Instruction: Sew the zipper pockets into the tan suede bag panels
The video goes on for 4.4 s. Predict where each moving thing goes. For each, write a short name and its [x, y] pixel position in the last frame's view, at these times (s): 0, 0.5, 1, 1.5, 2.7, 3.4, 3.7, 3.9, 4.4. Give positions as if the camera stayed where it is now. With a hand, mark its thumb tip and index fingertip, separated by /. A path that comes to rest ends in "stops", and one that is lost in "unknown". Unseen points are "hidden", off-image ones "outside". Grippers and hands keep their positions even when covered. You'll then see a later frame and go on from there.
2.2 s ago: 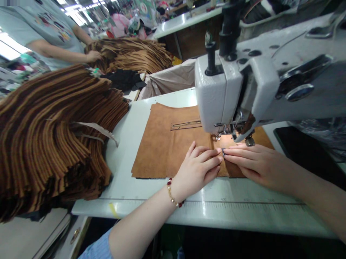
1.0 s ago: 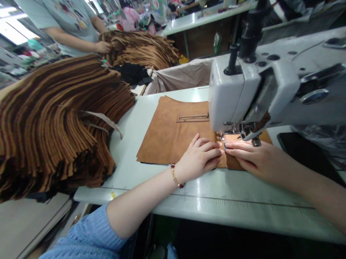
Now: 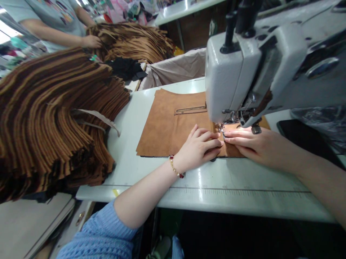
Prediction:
left hand: [221, 151]/[223, 145] [219, 151]/[227, 147] [219, 150]/[224, 146] [219, 148]/[223, 140] [218, 151]/[223, 146] [211, 154]/[224, 154] [211, 155]/[225, 153] [210, 156]/[225, 153] [209, 149]/[223, 146]

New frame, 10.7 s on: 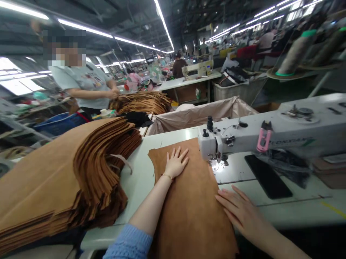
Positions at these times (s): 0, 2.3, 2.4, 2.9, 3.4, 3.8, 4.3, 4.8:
large plain tan suede panel: [192, 201] [184, 202] [184, 202] [184, 202] [186, 195] [194, 193] [199, 190] [199, 188]
tan zipper pocket with gray lining: hidden outside [227, 254] [178, 207] [177, 204] [183, 201] stops
left hand: [189, 157]/[188, 149] outside [180, 229]/[183, 207] [189, 180]/[189, 174] [192, 174]/[186, 177] [197, 174]/[193, 177] stops
right hand: [229, 209]/[215, 199] [293, 254]/[257, 190] [260, 233]/[237, 196] [214, 247]/[211, 226] [220, 233]/[209, 228] [230, 228]/[216, 219] [234, 230]/[218, 217] [235, 230]/[218, 216]

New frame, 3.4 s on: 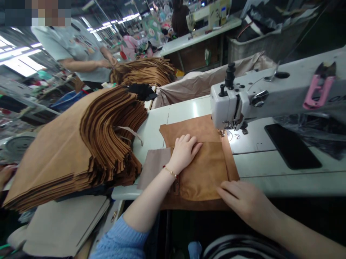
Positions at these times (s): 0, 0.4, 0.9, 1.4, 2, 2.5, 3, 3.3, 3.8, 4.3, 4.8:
large plain tan suede panel: [197, 162] [206, 161] [212, 158] [212, 156] [214, 155] [219, 153] [216, 153] [208, 158] [200, 153] [200, 151] [200, 148]
tan zipper pocket with gray lining: [187, 170] [192, 168] [194, 169] [194, 168] [195, 168] [195, 168] [195, 168] [193, 170] [191, 169] [191, 169] [191, 165]
left hand: [201, 144]/[195, 147] [207, 145]/[202, 148] [206, 145]/[201, 148] [206, 145]/[201, 148] [217, 142]/[213, 142] [219, 141]/[220, 144] [220, 154]/[225, 145] [219, 154]/[225, 146] [218, 155]/[224, 148] [220, 157]/[226, 149] [217, 150]/[223, 144]
right hand: [230, 196]/[218, 191] [239, 192]/[226, 185] [243, 194]/[228, 183] [244, 194]/[228, 182] [237, 198]/[228, 182] [236, 202]/[229, 182] [236, 204]/[229, 183] [236, 176]/[231, 169] [236, 144]/[233, 140] [234, 149]/[225, 140] [233, 146]/[227, 135]

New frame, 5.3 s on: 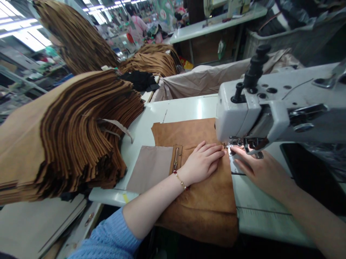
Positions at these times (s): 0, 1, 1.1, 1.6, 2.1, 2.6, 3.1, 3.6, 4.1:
tan zipper pocket with gray lining: [184, 174] [184, 170] [183, 170] [184, 170] [185, 173] [184, 173] [184, 172] [183, 168] [184, 160]
left hand: [218, 162]/[227, 155] [218, 159]/[226, 155] [217, 158]/[226, 154] [219, 209]/[228, 194] [219, 203]/[227, 197] [216, 214]/[231, 207] [217, 185]/[228, 175] [213, 181]/[227, 174] [213, 171]/[226, 164]
right hand: [238, 162]/[232, 148] [239, 163]/[232, 148] [238, 163]/[232, 148] [258, 222]/[242, 203] [277, 223]/[273, 217] [284, 254]/[284, 254] [242, 228]/[230, 210] [245, 225]/[230, 207] [251, 208]/[231, 195]

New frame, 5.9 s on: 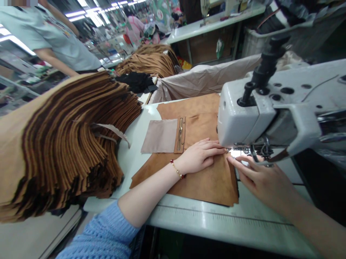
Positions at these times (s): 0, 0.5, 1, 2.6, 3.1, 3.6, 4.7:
large plain tan suede panel: [191, 144] [191, 144] [187, 170] [219, 203] [210, 208] [211, 209] [217, 208]
tan zipper pocket with gray lining: [185, 135] [186, 135] [178, 158] [209, 206] [203, 203] [206, 207] [211, 214]
left hand: [213, 157]/[228, 153] [213, 157]/[227, 152] [223, 167]/[227, 153] outside/[221, 234] [193, 249]/[218, 223] [203, 247]/[220, 224] outside/[220, 248]
right hand: [241, 170]/[230, 156] [240, 169]/[230, 158] [254, 194]/[243, 180] outside outside outside [195, 252]/[194, 237]

